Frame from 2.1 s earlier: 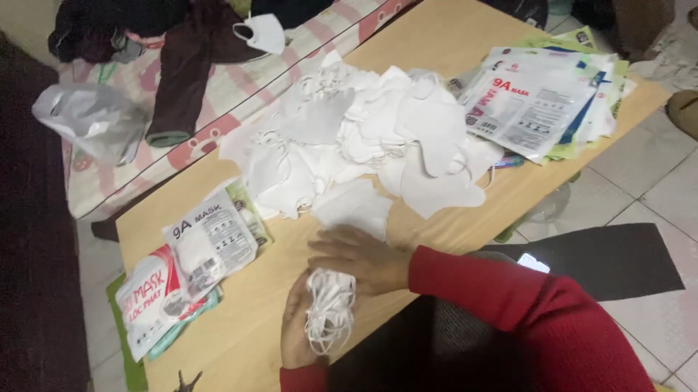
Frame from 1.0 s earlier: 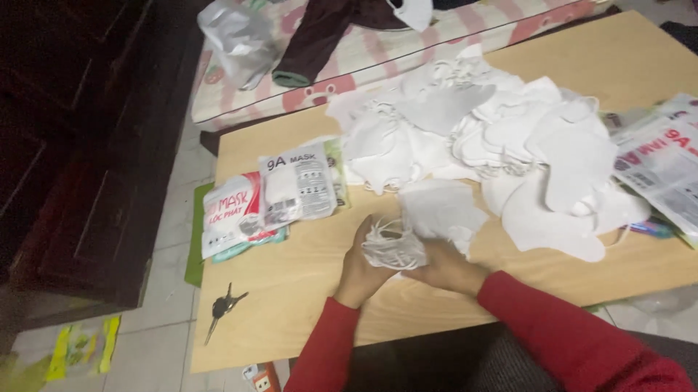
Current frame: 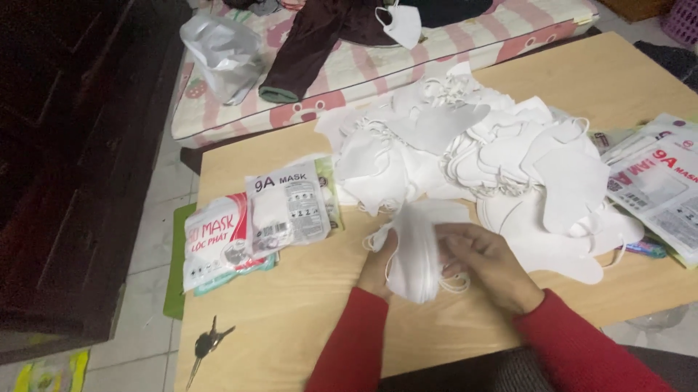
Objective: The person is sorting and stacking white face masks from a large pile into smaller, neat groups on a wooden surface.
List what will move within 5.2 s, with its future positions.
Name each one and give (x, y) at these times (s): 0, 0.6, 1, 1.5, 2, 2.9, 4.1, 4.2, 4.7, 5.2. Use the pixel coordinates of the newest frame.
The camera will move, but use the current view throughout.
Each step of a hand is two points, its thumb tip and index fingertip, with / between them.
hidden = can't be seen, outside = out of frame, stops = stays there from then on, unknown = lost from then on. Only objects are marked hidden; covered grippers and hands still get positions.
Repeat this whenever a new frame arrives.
right hand: (448, 237)/(438, 224) (443, 245)/(442, 214) (443, 246)/(431, 240) (436, 246)/(429, 241) (441, 245)/(427, 237) (443, 238)/(428, 229) (438, 249)/(426, 230) (433, 260)/(426, 230) (439, 254)/(425, 228) (441, 250)/(431, 225)

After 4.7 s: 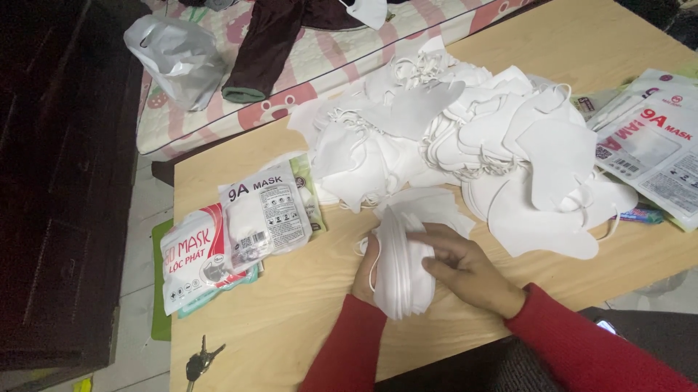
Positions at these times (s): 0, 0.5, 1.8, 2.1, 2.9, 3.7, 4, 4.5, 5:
stack of white face masks: (402, 267) (406, 266) (411, 268) (413, 268) (413, 270) (394, 245) (390, 241) (328, 246) (392, 229)
mask pouch with red 9A lettering: (652, 147) (652, 147) (652, 147) (652, 147) (652, 147) (652, 147) (677, 144) (458, 147) (367, 229)
right hand: (421, 260)/(405, 232) (423, 256)/(411, 229) (421, 251)/(413, 225) (424, 248)/(414, 219) (425, 245)/(415, 224) (582, 170)/(592, 147) (674, 209)/(666, 196) (471, 231)/(468, 211) (397, 247)/(423, 223)

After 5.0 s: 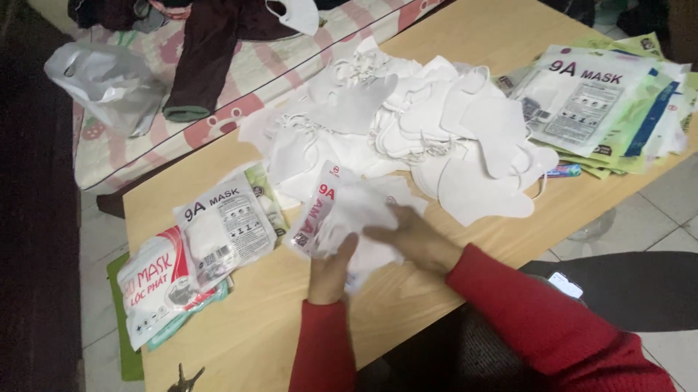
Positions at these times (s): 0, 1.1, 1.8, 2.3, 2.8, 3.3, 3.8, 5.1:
stack of white face masks: (360, 218) (436, 154) (422, 167) (353, 279) (374, 295) (365, 275) (339, 290) hidden
mask pouch with red 9A lettering: (338, 223) (358, 296) (344, 317) (311, 295) (301, 298) (321, 279) (338, 282) (165, 263)
left hand: (356, 233)/(331, 216) (321, 304)/(322, 280) (365, 260)/(356, 265) (355, 280)/(347, 272) (340, 286)/(339, 274) (360, 298)/(358, 280) (390, 301)/(390, 283) (238, 297)/(201, 252)
right hand: (366, 231)/(388, 209) (450, 166)/(450, 147) (430, 170)/(432, 157) (358, 273)/(356, 250) (366, 284)/(367, 258) (372, 262)/(376, 259) (376, 278)/(375, 263) (403, 210)/(403, 193)

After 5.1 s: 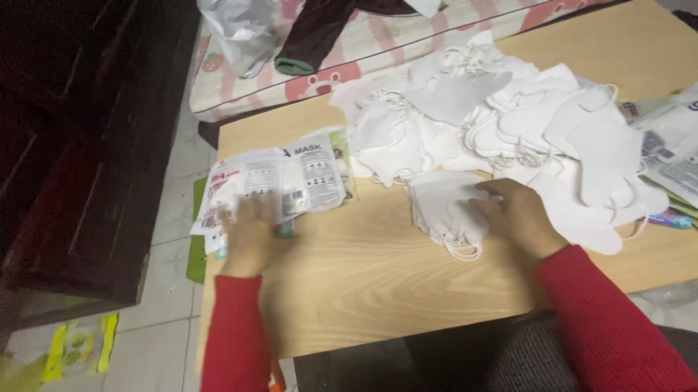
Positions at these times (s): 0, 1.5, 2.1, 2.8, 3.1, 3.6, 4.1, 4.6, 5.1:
small bunch of white face masks: (447, 207) (439, 203) (434, 211) (450, 205) (443, 211) (445, 207) (448, 218) (438, 209) (405, 204)
left hand: (294, 244)/(272, 194) (386, 193)/(389, 185) (387, 201)/(388, 189) (401, 196)/(403, 186) (398, 197)/(403, 192) (384, 197)/(388, 183) (413, 202)/(410, 194) (398, 200)/(399, 185) (367, 196)/(361, 182)
right hand: (474, 203)/(477, 188) (472, 199)/(472, 183) (479, 202)/(482, 188) (494, 178)/(496, 175) (464, 213)/(465, 199) (494, 190)/(490, 174) (464, 201)/(465, 195) (498, 180)/(503, 161) (463, 183)/(467, 169)

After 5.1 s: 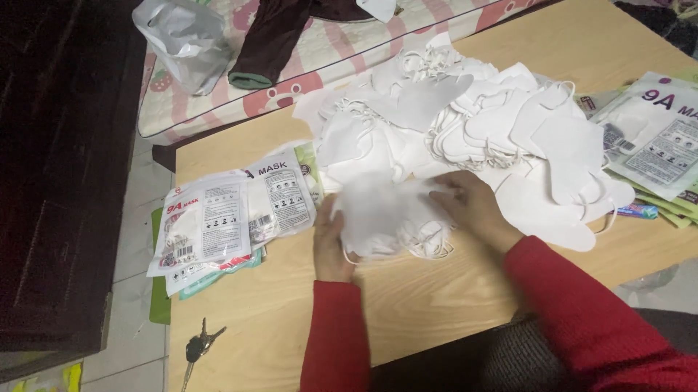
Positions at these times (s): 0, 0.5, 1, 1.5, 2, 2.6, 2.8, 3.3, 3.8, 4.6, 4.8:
small bunch of white face masks: (376, 221) (372, 218) (400, 217) (368, 213) (376, 212) (369, 213) (363, 210) (371, 213) (370, 212) (381, 220) (364, 214)
left hand: (336, 216)/(330, 200) (345, 217)/(338, 201) (365, 213)/(367, 201) (344, 214)/(322, 199) (344, 210)/(343, 202) (337, 211)/(337, 206) (336, 212)/(328, 202) (340, 215)/(336, 202) (340, 214)/(335, 202) (353, 211)/(351, 208) (341, 211)/(328, 204)
right hand: (432, 194)/(436, 178) (436, 196)/(440, 181) (428, 202)/(436, 182) (435, 220)/(431, 198) (442, 186)/(440, 176) (426, 212)/(421, 197) (429, 224)/(423, 212) (434, 224)/(429, 214) (434, 229)/(430, 220) (424, 211)/(420, 198) (431, 231)/(425, 213)

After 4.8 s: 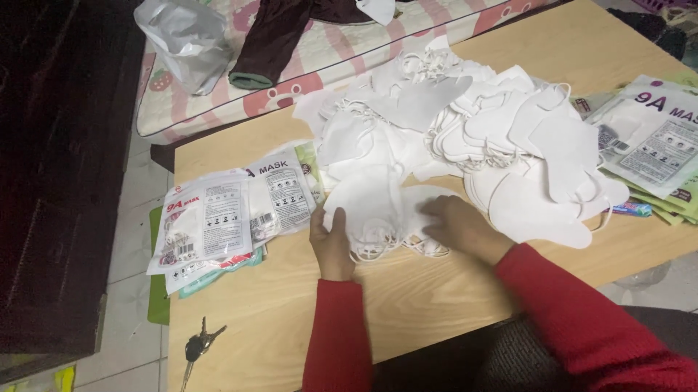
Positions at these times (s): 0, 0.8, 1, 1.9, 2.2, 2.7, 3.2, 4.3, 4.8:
small bunch of white face masks: (363, 212) (374, 215) (391, 227) (369, 218) (393, 225) (371, 219) (368, 215) (371, 214) (412, 224)
single white face mask: hidden hidden hidden hidden hidden hidden hidden (433, 216) (458, 173)
left hand: (340, 210)/(328, 202) (346, 210)/(345, 201) (365, 213)/(371, 204) (346, 211)/(322, 193) (365, 212)/(368, 203) (338, 209)/(339, 208) (342, 209)/(336, 204) (340, 209)/(337, 216) (388, 210)/(381, 211)
right hand: (428, 230)/(422, 212) (462, 191)/(458, 182) (425, 225)/(419, 213) (456, 204)/(454, 194) (435, 213)/(431, 206) (441, 218)/(437, 204) (455, 207)/(452, 202) (437, 215)/(439, 193) (477, 174)/(480, 162)

